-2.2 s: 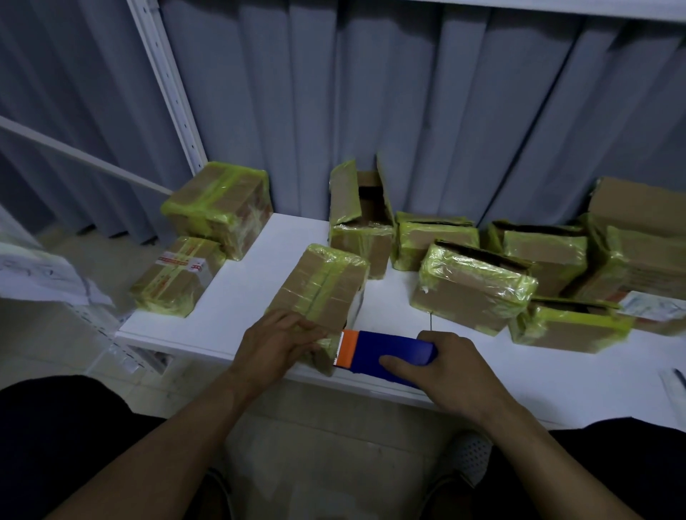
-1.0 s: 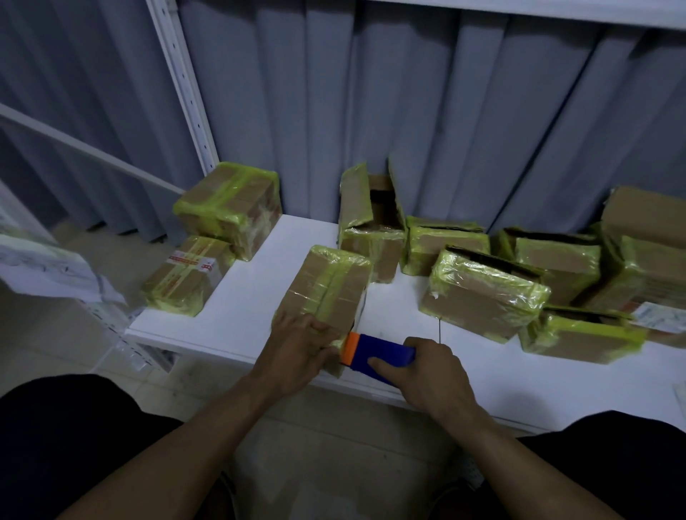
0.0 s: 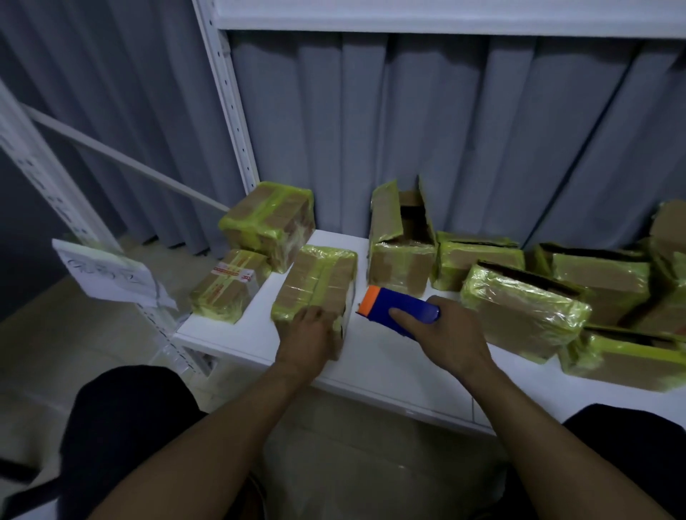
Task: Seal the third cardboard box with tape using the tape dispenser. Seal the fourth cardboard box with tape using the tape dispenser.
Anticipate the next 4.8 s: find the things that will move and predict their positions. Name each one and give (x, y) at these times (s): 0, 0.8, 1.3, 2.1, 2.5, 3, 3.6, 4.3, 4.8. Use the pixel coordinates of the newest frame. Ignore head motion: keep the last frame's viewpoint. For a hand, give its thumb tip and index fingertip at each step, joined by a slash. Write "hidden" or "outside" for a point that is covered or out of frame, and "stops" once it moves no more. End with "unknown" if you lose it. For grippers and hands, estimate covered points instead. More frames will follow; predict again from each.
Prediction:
blue and orange tape dispenser: (399, 310) (388, 254) (443, 250) (479, 244) (462, 265) (472, 274) (440, 280) (413, 288) (410, 275)
small yellow-taped cardboard box: (316, 295) (321, 230) stops
long yellow-taped cardboard box: (402, 242) (402, 242) (399, 244) (405, 309) (416, 330) (414, 331) (397, 337) (411, 352) (408, 346)
left hand: (331, 338)/(332, 315) (322, 265)/(321, 232) (393, 241)/(385, 221) (394, 309)/(394, 305) (394, 323)/(407, 288) (390, 344)/(410, 291) (367, 346)/(362, 286) (354, 325)/(359, 317) (337, 260)/(350, 269)
right hand: (395, 310)/(416, 323) (383, 249)/(399, 263) (439, 244)/(455, 260) (491, 234)/(488, 252) (475, 251)/(469, 268) (486, 260)/(477, 279) (448, 263)/(445, 282) (418, 273)/(420, 282) (422, 266)/(416, 270)

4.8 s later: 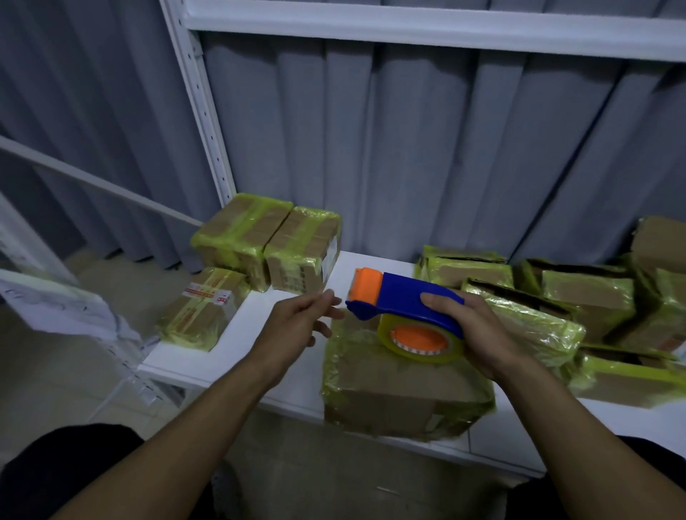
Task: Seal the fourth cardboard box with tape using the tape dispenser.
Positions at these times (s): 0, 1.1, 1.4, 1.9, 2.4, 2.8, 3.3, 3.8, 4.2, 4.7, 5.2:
blue and orange tape dispenser: (407, 307) (417, 317) (412, 316) (394, 322) (390, 329) (390, 331) (391, 332) (394, 332) (418, 335) (411, 332) (369, 327)
long yellow-taped cardboard box: (405, 381) (405, 381) (405, 381) (405, 381) (405, 381) (405, 381) (405, 381) (406, 380) (408, 380) (402, 377) (366, 373)
left hand: (327, 290)/(341, 299) (312, 299)/(315, 301) (289, 312)/(291, 316) (291, 340)/(294, 347) (318, 352)/(320, 362) (322, 346)/(311, 340) (335, 331)/(338, 338) (334, 333)/(330, 327) (335, 333)/(330, 326) (367, 389)/(348, 327) (344, 386)/(325, 315)
right hand: (422, 299)/(413, 299) (428, 308)/(419, 305) (413, 302)/(415, 307) (383, 305)/(405, 318) (374, 318)/(399, 321) (376, 321)/(401, 324) (377, 320)/(401, 330) (387, 315)/(411, 331) (402, 326)/(431, 334) (394, 318)/(421, 325) (364, 306)/(373, 300)

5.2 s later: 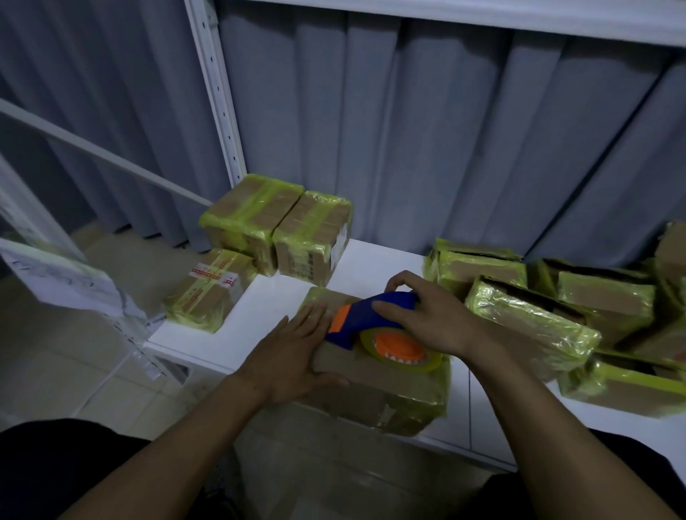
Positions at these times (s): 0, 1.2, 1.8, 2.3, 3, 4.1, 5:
blue and orange tape dispenser: (378, 322) (401, 329) (432, 329) (396, 329) (429, 337) (424, 348) (434, 369)
long yellow-taped cardboard box: (372, 367) (375, 366) (369, 360) (342, 345) (344, 346) (326, 333) (331, 336)
left hand: (349, 379)/(334, 305) (356, 396)/(345, 313) (351, 378)/(344, 311) (312, 351)/(321, 295) (351, 375)/(351, 306) (353, 382)/(349, 307) (378, 390)/(375, 322)
right hand: (375, 300)/(384, 293) (389, 324)/(384, 297) (428, 319)/(418, 303) (381, 311)/(379, 299) (422, 321)/(415, 308) (414, 333)/(409, 321) (429, 381)/(411, 338)

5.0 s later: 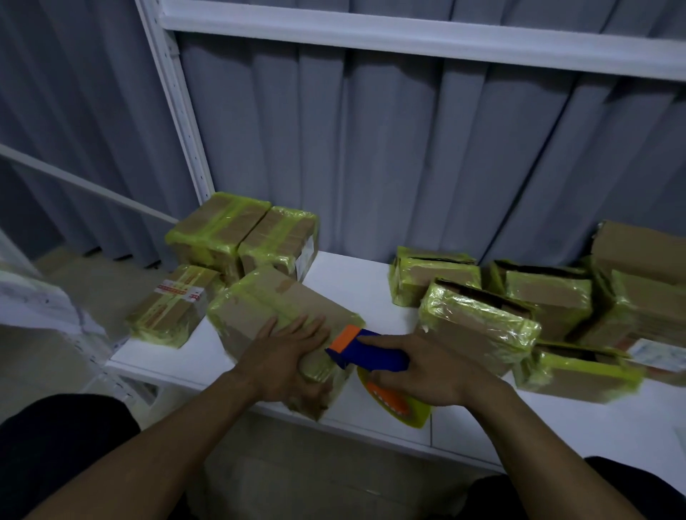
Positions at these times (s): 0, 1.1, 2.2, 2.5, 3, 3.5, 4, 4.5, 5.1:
blue and orange tape dispenser: (378, 362) (414, 394) (382, 381) (376, 380) (408, 382) (443, 356) (418, 371) (390, 385) (372, 386)
long yellow-taped cardboard box: (286, 339) (288, 336) (290, 331) (289, 332) (301, 333) (349, 328) (349, 309) stops
left hand: (330, 387)/(330, 325) (328, 385)/(339, 330) (342, 347)/(343, 336) (336, 346)/(343, 336) (346, 364)/(350, 336) (351, 370)/(364, 341) (359, 327)/(361, 313) (336, 351)/(345, 342) (319, 346)/(325, 346)
right hand: (373, 373)/(358, 335) (413, 400)/(402, 359) (372, 385)/(366, 356) (365, 395)/(362, 358) (391, 380)/(397, 350) (432, 386)/(458, 359) (414, 411)/(427, 385) (393, 429)/(401, 391) (374, 418)/(385, 395)

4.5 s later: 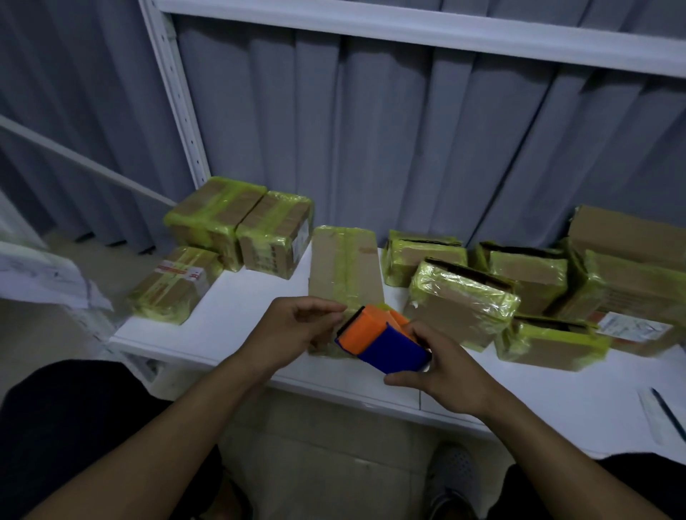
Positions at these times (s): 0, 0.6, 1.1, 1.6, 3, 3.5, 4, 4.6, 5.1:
blue and orange tape dispenser: (384, 343) (368, 343) (364, 342) (360, 321) (349, 308) (356, 312) (362, 313) (369, 321) (367, 322)
left hand: (336, 313)/(343, 305) (319, 311)/(324, 311) (298, 314)/(304, 311) (271, 301)/(275, 300) (306, 303)/(320, 307) (318, 314)/(324, 293) (312, 314)/(317, 296) (306, 326)/(322, 305) (309, 333)/(325, 315)
right hand: (386, 381)/(394, 349) (370, 370)/(380, 351) (366, 351)/(383, 359) (353, 320)/(383, 327) (335, 312)/(367, 307) (342, 315)/(370, 307) (353, 315)/(383, 314) (357, 320)/(389, 318) (356, 322)/(387, 320)

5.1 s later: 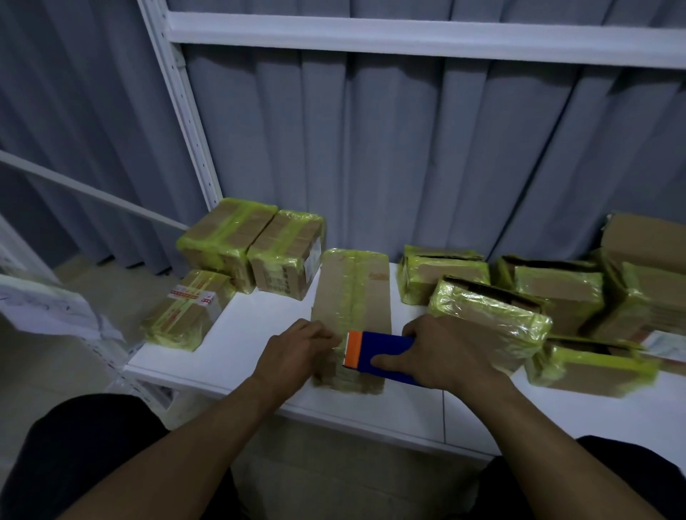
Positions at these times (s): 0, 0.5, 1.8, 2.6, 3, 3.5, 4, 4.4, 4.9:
blue and orange tape dispenser: (384, 355) (404, 355) (404, 359) (415, 369) (399, 367) (392, 359) (418, 347) (414, 313) (404, 318)
long yellow-taped cardboard box: (352, 314) (350, 315) (343, 314) (351, 317) (346, 313) (345, 313) (340, 313) (325, 327) (303, 344)
left hand: (322, 363)/(339, 343) (321, 353)/(331, 340) (343, 359)/(352, 343) (351, 353)/(355, 342) (357, 355)/(360, 347) (359, 350)/(346, 348) (359, 352)/(349, 329) (287, 354)/(296, 324) (374, 374)/(345, 335)
right hand: (372, 355)/(405, 352) (392, 357)/(427, 351) (393, 360)/(427, 355) (404, 367)/(442, 375) (387, 367)/(424, 371) (384, 362)/(415, 355) (407, 341)/(445, 356) (410, 311)/(435, 336) (399, 316)/(425, 337)

